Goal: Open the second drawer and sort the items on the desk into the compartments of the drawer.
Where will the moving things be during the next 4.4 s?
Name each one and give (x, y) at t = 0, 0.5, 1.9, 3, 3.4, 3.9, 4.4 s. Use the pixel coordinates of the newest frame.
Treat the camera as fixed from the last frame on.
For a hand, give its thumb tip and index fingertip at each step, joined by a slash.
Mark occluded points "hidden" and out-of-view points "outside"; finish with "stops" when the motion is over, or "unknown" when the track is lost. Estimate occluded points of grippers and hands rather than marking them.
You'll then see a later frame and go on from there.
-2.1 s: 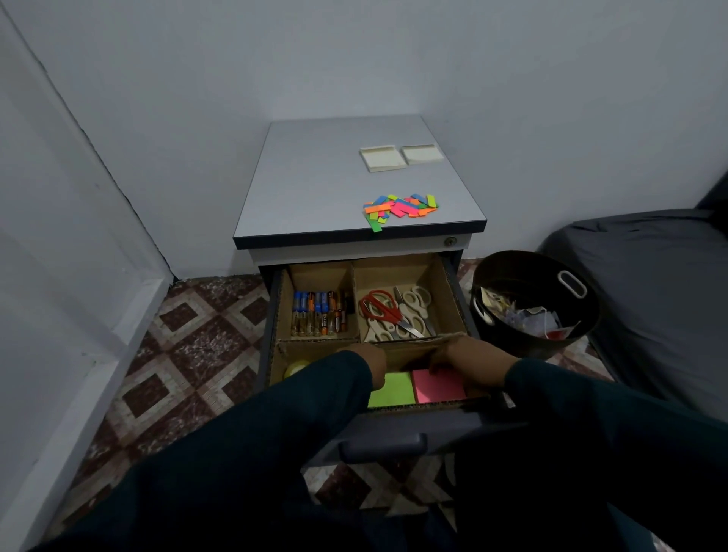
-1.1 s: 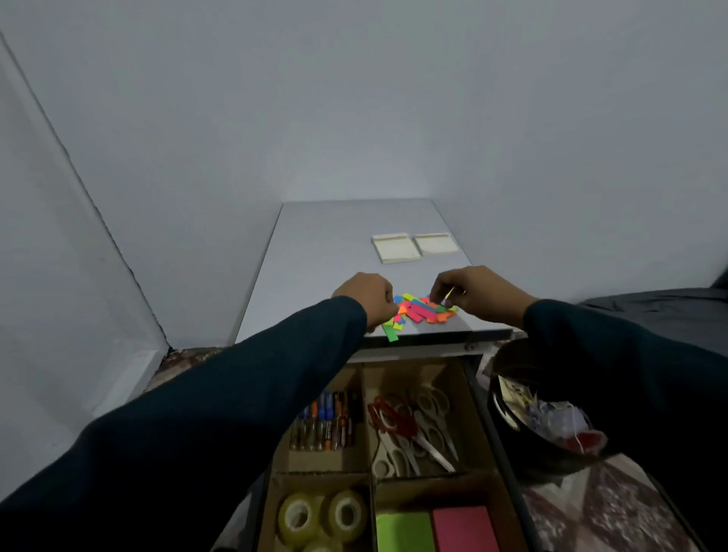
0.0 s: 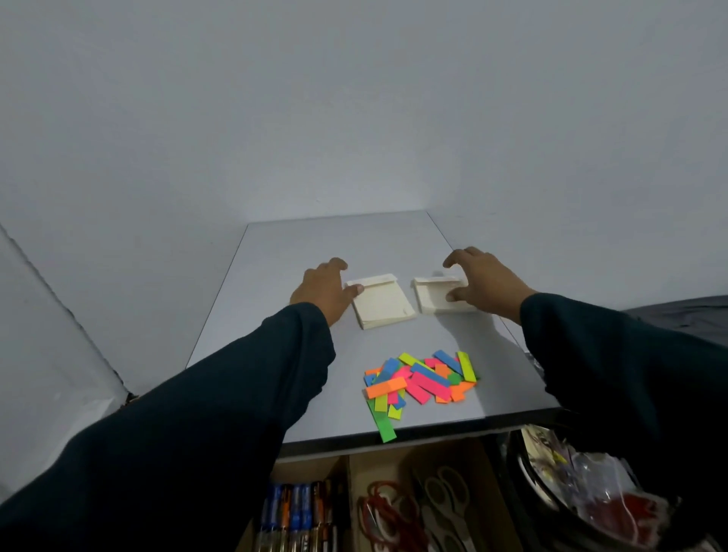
white spiral notepad: (381, 302) (385, 297) outside outside outside outside outside
small white notepad: (441, 295) (446, 293) outside outside outside outside outside
left hand: (359, 281)/(344, 262) (374, 304)/(353, 273) outside outside outside outside outside
right hand: (447, 290)/(445, 260) (440, 303)/(453, 268) outside/(506, 534) outside outside outside outside

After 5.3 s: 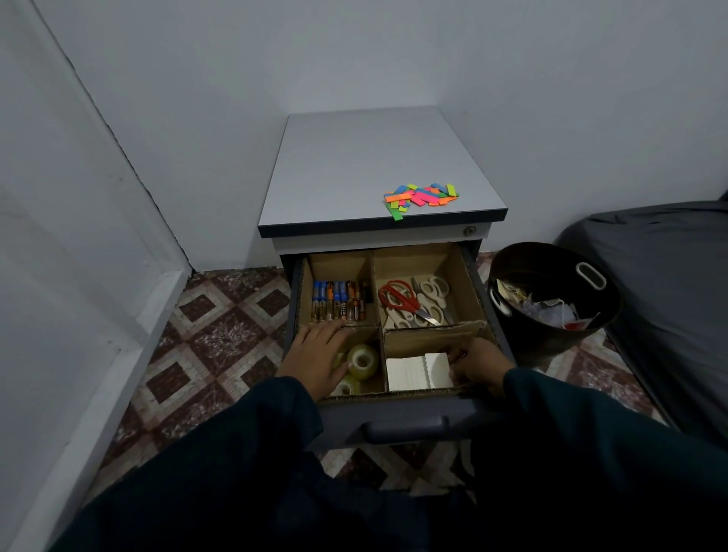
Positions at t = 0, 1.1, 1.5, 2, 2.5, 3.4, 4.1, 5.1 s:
orange sticky flag strip: (398, 197) (398, 197) (398, 197) (398, 197) (382, 198) (374, 187) (381, 189) (333, 200)
left hand: (349, 365)/(349, 338) (371, 303)/(374, 276) (383, 227)/(388, 219) (396, 210)/(397, 199) (378, 191)/(377, 182) (375, 180)/(370, 178) (371, 185)/(371, 185) (334, 189)/(331, 191)
right hand: (457, 381)/(452, 373) (457, 310)/(450, 307) (449, 229)/(445, 224) (429, 195)/(434, 188) (427, 180)/(431, 182) (421, 188)/(424, 188) (430, 185)/(428, 186) (430, 185)/(430, 187)

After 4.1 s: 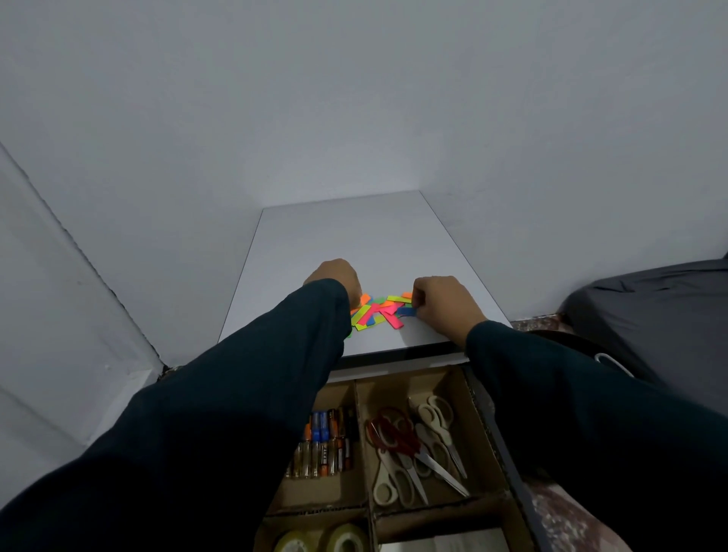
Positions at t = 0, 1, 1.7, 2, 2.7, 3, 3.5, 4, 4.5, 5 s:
orange sticky flag strip: (363, 300) (306, 323) (316, 335) (317, 336) (320, 341) (320, 343) (329, 349) (360, 456) (340, 523) (343, 535)
blue sticky flag strip: (406, 312) (408, 314) (405, 311) (407, 315) (412, 321) (412, 327) (411, 340) (413, 491) outside outside
left hand: (350, 301)/(351, 297) (305, 315)/(302, 315) (308, 328)/(306, 321) (309, 328)/(306, 321) (311, 334)/(312, 326) (312, 332)/(309, 326) (317, 346)/(316, 337) (348, 464)/(351, 460) (330, 535)/(331, 534) (337, 547)/(336, 545)
right hand: (419, 301)/(417, 301) (420, 302)/(420, 301) (412, 307)/(413, 303) (416, 311)/(419, 303) (418, 310)/(420, 305) (420, 315)/(418, 313) (424, 335)/(423, 331) (426, 487)/(422, 485) (403, 551)/(409, 535) outside/(407, 545)

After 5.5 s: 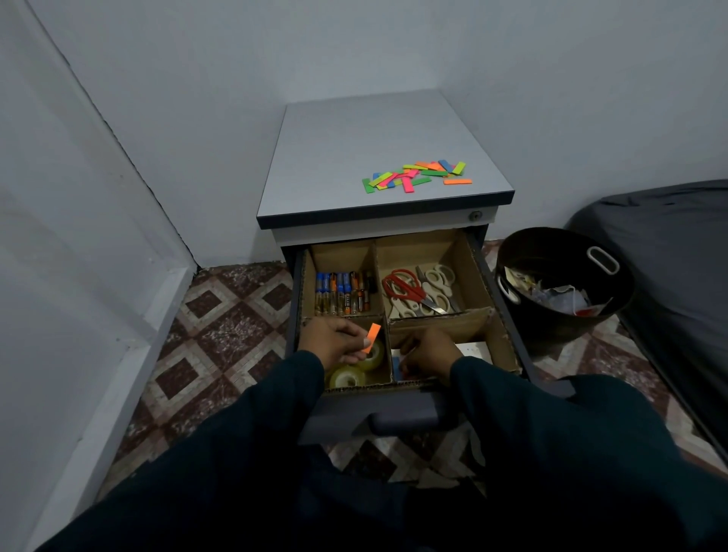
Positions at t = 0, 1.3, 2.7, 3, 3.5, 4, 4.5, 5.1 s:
orange sticky flag strip: (372, 336) (407, 363) (405, 369) stops
green sticky flag strip: (433, 173) (433, 173) (433, 173) (433, 173) (433, 173) (433, 173) (428, 175) (442, 160)
left hand: (368, 341)/(367, 337) (349, 351)/(348, 326) (352, 358)/(351, 337) (381, 316)/(381, 291) (392, 225)/(391, 210) (382, 168)/(376, 170) (376, 184)/(373, 177) (379, 177)/(375, 172)
right hand: (405, 373)/(399, 357) (409, 358)/(410, 356) (418, 352)/(415, 355) (430, 321)/(427, 318) (438, 223)/(435, 221) (441, 160)/(439, 162) (443, 169)/(439, 171) (453, 158)/(447, 156)

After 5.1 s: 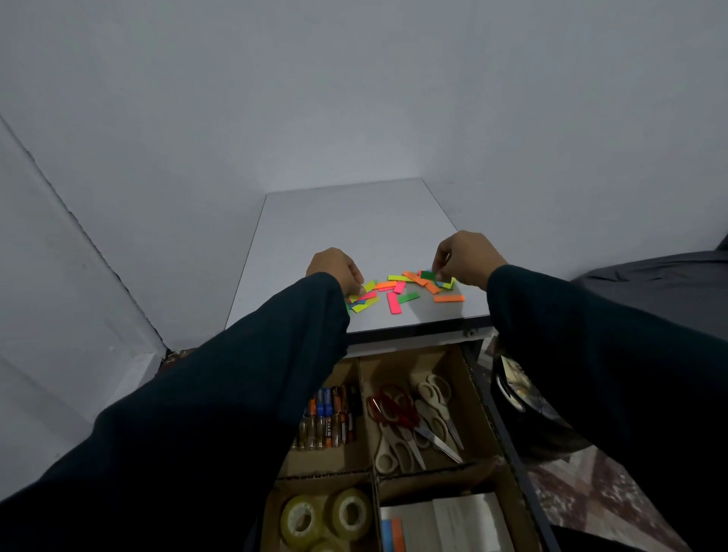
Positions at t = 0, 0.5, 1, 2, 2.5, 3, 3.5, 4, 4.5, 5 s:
green sticky flag strip: (430, 275) (443, 301) (440, 295) (431, 379) (419, 533) (409, 532) stops
yellow and pink sticky flag strips: (369, 287) (371, 296) (371, 296) (384, 378) (368, 445) (342, 469) (341, 479) (354, 484) (379, 486) (396, 493)
left hand: (361, 292)/(357, 283) (364, 295)/(363, 287) (359, 294)/(365, 287) (375, 385)/(379, 375) (357, 458)/(360, 446) (337, 481)/(336, 462) (336, 491)/(334, 472) (349, 492)/(349, 478) (379, 494)/(375, 485) (395, 503)/(389, 491)
right hand: (443, 273)/(436, 270) (449, 287)/(448, 284) (450, 280)/(447, 281) (438, 373)/(437, 371) (432, 529)/(429, 528) (419, 512)/(427, 520) (420, 524)/(424, 517) (420, 516)/(421, 516) (405, 491)/(405, 489) (402, 495)/(406, 495)

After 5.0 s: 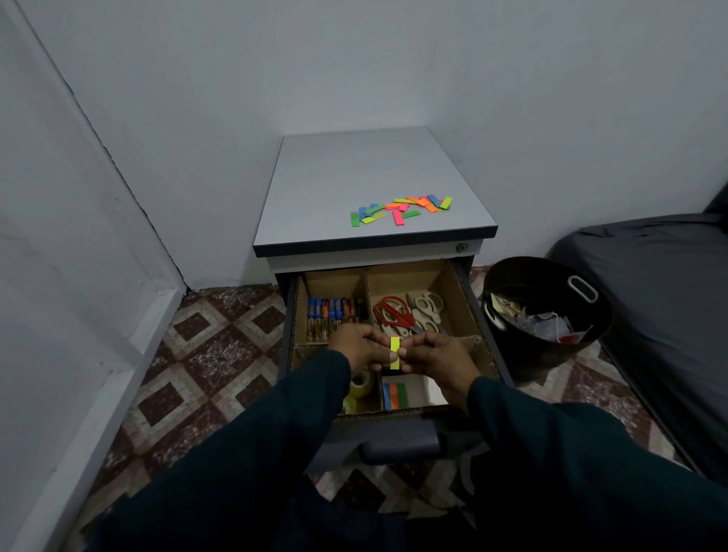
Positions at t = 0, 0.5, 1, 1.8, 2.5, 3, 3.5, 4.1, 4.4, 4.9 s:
yellow and pink sticky flag strips: (395, 352) (416, 381) (415, 392) (412, 394) stops
left hand: (394, 358)/(389, 347) (365, 333)/(362, 331) (355, 359)/(346, 330) (354, 362)/(347, 330) (373, 312)/(363, 288) (368, 226)/(367, 230) (383, 195)/(386, 197) (409, 201)/(414, 198) (407, 199)/(412, 197) (420, 210)/(428, 206)
right hand: (399, 351)/(402, 348) (423, 375)/(421, 377) (424, 380)/(423, 385) (422, 376)/(420, 381) (432, 308)/(430, 309) (434, 222)/(431, 220) (458, 197)/(441, 191) (452, 196)/(449, 198) (453, 198)/(454, 197) (441, 201)/(448, 195)

